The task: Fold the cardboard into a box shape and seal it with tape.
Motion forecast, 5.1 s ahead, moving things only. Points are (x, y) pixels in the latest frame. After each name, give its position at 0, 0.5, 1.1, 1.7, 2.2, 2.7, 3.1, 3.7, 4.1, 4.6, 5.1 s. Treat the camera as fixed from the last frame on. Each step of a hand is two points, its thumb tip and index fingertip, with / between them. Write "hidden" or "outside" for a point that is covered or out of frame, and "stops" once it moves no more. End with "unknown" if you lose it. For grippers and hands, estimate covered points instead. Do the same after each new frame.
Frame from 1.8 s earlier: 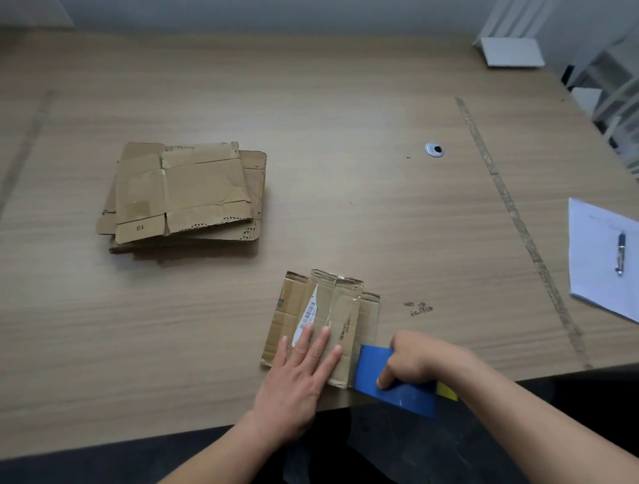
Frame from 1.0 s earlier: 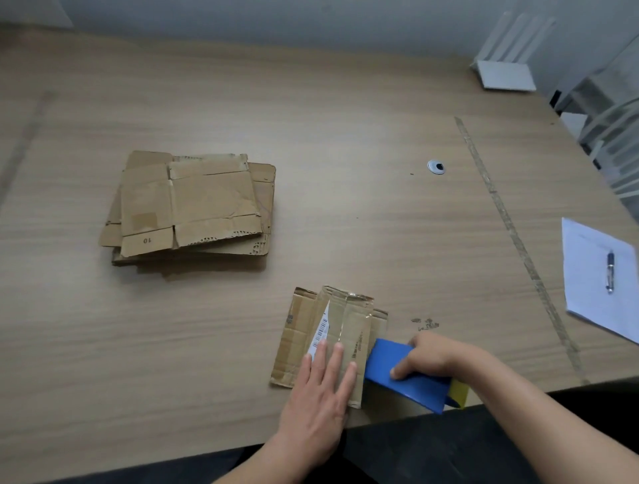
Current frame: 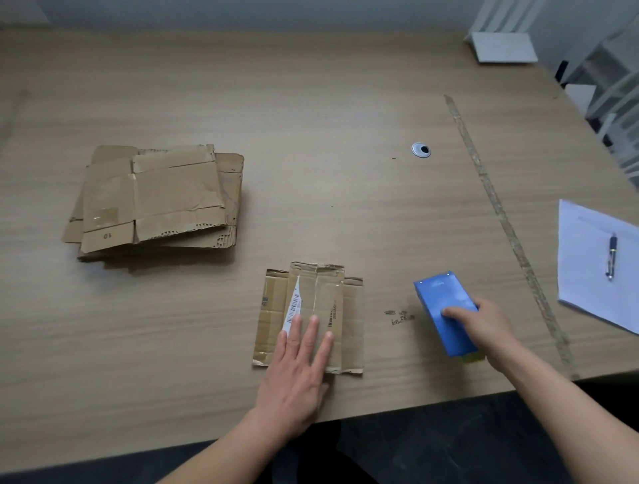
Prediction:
small cardboard box with barcode label: (313, 318) (312, 318) (312, 319) (311, 317) (311, 315) (311, 315) (311, 316) (310, 320) (310, 318) (323, 290) (269, 304)
blue tape dispenser: (449, 315) (457, 347) stops
left hand: (322, 390)/(323, 335) (323, 389)/(323, 334) (333, 375)/(328, 323) (329, 395)/(315, 331) (328, 376)/(312, 312) (320, 366)/(314, 285) (320, 304)/(318, 267) (312, 281)/(314, 245) (295, 273)/(274, 251) (237, 228)/(277, 258) (265, 317)/(225, 276)
right hand: (444, 314)/(449, 312) (447, 337)/(460, 345) (447, 336)/(458, 336) (416, 303)/(438, 280) (325, 323)/(332, 318) (328, 321)/(331, 315) (328, 320)/(328, 320) (328, 319)/(332, 314) (327, 310)/(325, 312) (395, 244)/(347, 266) (296, 300)/(287, 279)

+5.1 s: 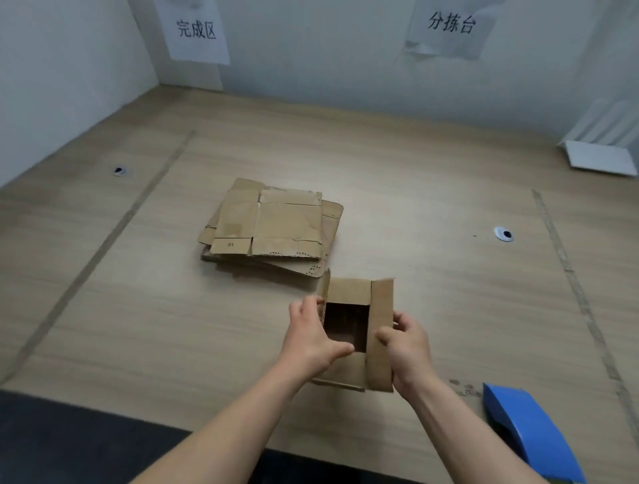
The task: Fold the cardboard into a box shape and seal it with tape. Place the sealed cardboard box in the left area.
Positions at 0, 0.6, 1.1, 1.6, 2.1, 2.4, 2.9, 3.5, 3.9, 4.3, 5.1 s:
small cardboard box with barcode label: (351, 334) (128, 230) (20, 222) outside outside outside outside (29, 171) stops
cardboard box marked 10: (270, 222) (270, 222) (270, 222) (270, 222) (270, 222) (270, 222) (270, 222) (270, 222) (277, 226) (277, 230) (302, 246)
left hand: (350, 343)/(323, 299) (86, 231)/(91, 239) outside outside outside outside outside (159, 204)/(162, 201) (221, 253)/(212, 225) (223, 254)/(220, 226) (209, 216)/(218, 204)
right hand: (378, 337)/(374, 316) (167, 228)/(163, 214) (49, 225)/(38, 207) (27, 201)/(29, 191) (9, 185)/(13, 168) (16, 183)/(14, 169) (39, 174)/(62, 172) (205, 215)/(218, 201) (276, 264)/(296, 224) (273, 261)/(304, 227) (310, 223)/(316, 224)

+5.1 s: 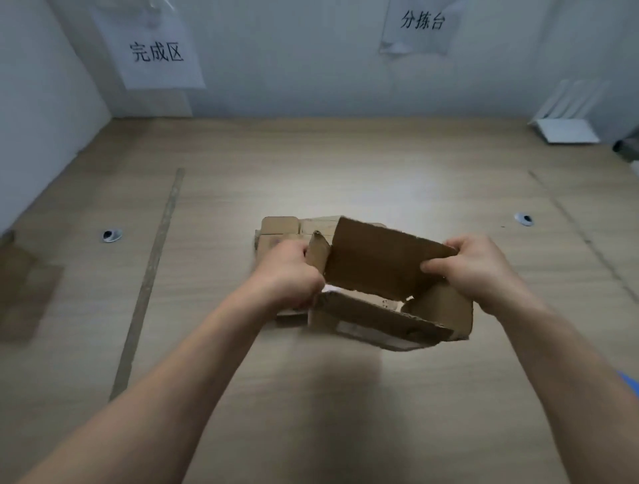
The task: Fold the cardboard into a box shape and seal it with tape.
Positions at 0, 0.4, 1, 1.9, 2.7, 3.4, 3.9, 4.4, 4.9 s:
blue tape dispenser: (631, 384) (631, 384) (631, 384) (631, 384) (631, 384) (631, 384) (631, 384) (631, 384) outside
cardboard box marked 10: (387, 286) (390, 358) (382, 360) (379, 362) (376, 369) (382, 384) (381, 384) (393, 380) (479, 382)
left hand: (313, 288)/(319, 271) (364, 377)/(355, 354) (419, 391)/(394, 367) (415, 411)/(406, 413) (372, 398)/(335, 326) (371, 372)/(368, 345) (392, 404)/(364, 352) (385, 373)/(377, 351) (479, 373)/(466, 354)
right hand: (419, 268)/(426, 267) (450, 347)/(464, 317) (451, 326)/(484, 358) (442, 342)/(456, 351) (423, 391)/(443, 307) (419, 370)/(413, 345) (422, 364)/(421, 333) (474, 357)/(477, 331) outside

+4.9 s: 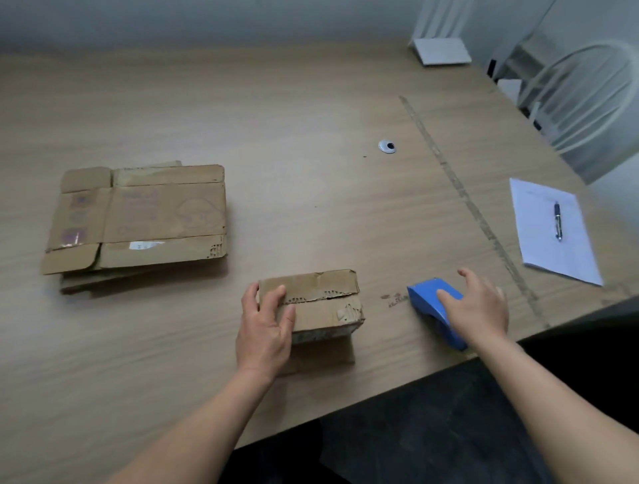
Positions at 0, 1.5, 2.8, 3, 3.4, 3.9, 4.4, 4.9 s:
blue tape dispenser: (442, 312) (435, 276) (336, 280) (350, 278) (349, 289) (340, 293) (341, 293) (336, 297)
cardboard box marked 10: (310, 313) (318, 314) (300, 320) (300, 320) (300, 313) (289, 318) (295, 317) (319, 317)
left hand: (291, 306)/(284, 289) (301, 310)/(290, 294) (263, 280)/(274, 286) (252, 281)/(265, 285) (256, 296)/(266, 316) (238, 314)/(258, 328) (257, 314)/(261, 345) (304, 330)/(275, 281)
right hand: (441, 289)/(461, 273) (420, 257)/(426, 265) (336, 279)/(319, 270) (346, 276)/(329, 268) (343, 290)/(322, 278) (328, 294)/(308, 283) (327, 294)/(310, 283) (325, 297)/(318, 286)

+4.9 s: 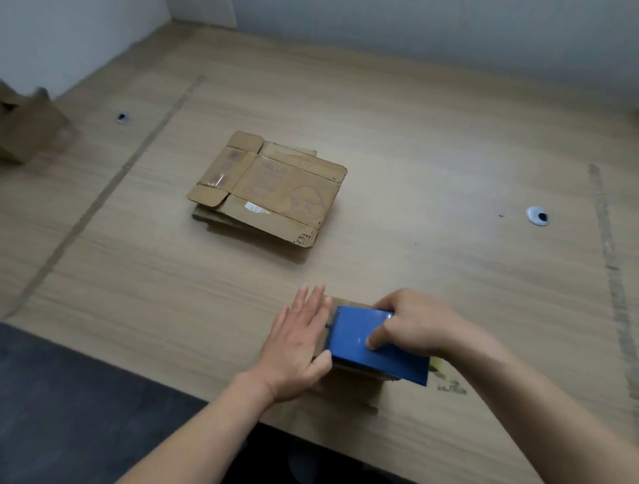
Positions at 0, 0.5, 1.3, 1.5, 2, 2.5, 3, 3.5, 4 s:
blue tape dispenser: (381, 343) (380, 344) (480, 362) (481, 361) (471, 357) (476, 352) (490, 370) (463, 368) (443, 406)
cardboard box marked 10: (347, 354) (345, 354) (359, 343) (360, 343) (362, 344) (359, 345) (359, 347) (359, 347) (354, 345)
left hand: (332, 355)/(331, 295) (333, 364)/(341, 288) (335, 361)/(359, 314) (338, 361)/(360, 315) (340, 361)/(361, 315) (339, 359)/(360, 313) (332, 366)/(356, 318) (335, 364)/(358, 315) (339, 359)/(364, 315)
right hand: (366, 338)/(368, 323) (368, 338)/(369, 325) (480, 366)/(453, 348) (482, 366)/(454, 346) (457, 353)/(453, 348) (467, 354)/(457, 342) (502, 383)/(463, 349) (448, 364)/(441, 352) (424, 402)/(425, 363)

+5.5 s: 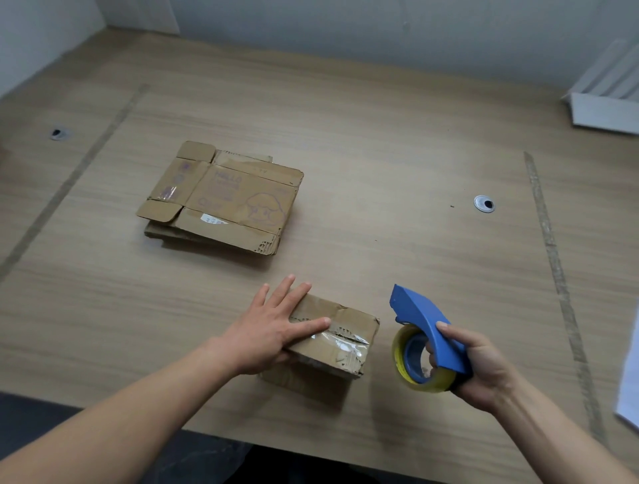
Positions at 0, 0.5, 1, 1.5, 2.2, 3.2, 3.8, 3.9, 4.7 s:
blue tape dispenser: (427, 339) (427, 328) (422, 317) (423, 308) (421, 310) (408, 312) (414, 307) (417, 305) (410, 309)
right hand: (432, 329)/(422, 331) (431, 310)/(420, 315) (426, 299)/(411, 299) (429, 300)/(417, 291) (434, 311)/(408, 293) (400, 298)/(400, 299) (396, 303)/(403, 284) (403, 308)/(406, 283) (412, 301)/(398, 291)

